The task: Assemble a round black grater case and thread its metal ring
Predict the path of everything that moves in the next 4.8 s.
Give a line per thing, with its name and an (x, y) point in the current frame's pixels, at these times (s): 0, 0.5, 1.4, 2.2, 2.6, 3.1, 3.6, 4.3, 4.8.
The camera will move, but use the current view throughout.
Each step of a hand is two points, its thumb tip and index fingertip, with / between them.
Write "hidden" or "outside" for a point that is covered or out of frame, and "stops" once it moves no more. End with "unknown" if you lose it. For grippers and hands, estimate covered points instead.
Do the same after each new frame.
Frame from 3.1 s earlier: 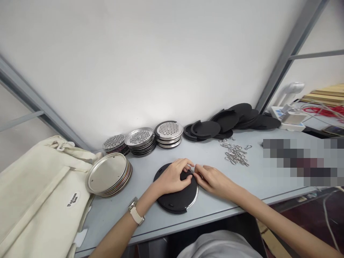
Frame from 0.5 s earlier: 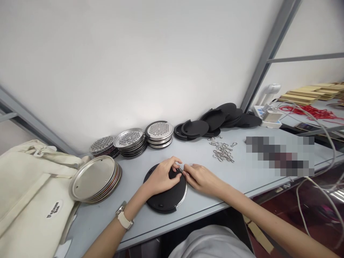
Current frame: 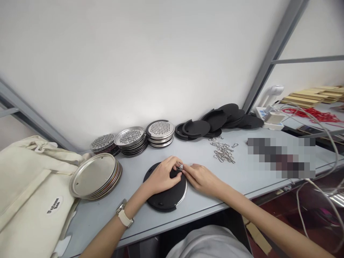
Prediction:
right hand: (185, 173)/(183, 173) (185, 173)/(186, 176) (186, 173)/(184, 174) (185, 173)/(185, 175) (186, 173)/(185, 175) (186, 173)/(187, 177) (185, 173)/(186, 176) (185, 174)/(187, 179) (185, 175)/(187, 180)

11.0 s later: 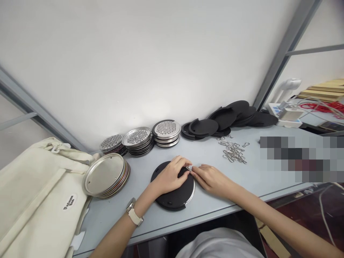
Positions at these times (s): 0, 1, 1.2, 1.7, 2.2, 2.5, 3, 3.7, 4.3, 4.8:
right hand: (193, 174)/(194, 178) (192, 173)/(192, 174) (192, 173)/(191, 173) (193, 174)/(191, 174) (193, 174)/(193, 176) (193, 173)/(193, 176) (192, 173)/(189, 169) (193, 173)/(189, 169) (192, 173)/(189, 171) (193, 173)/(191, 172)

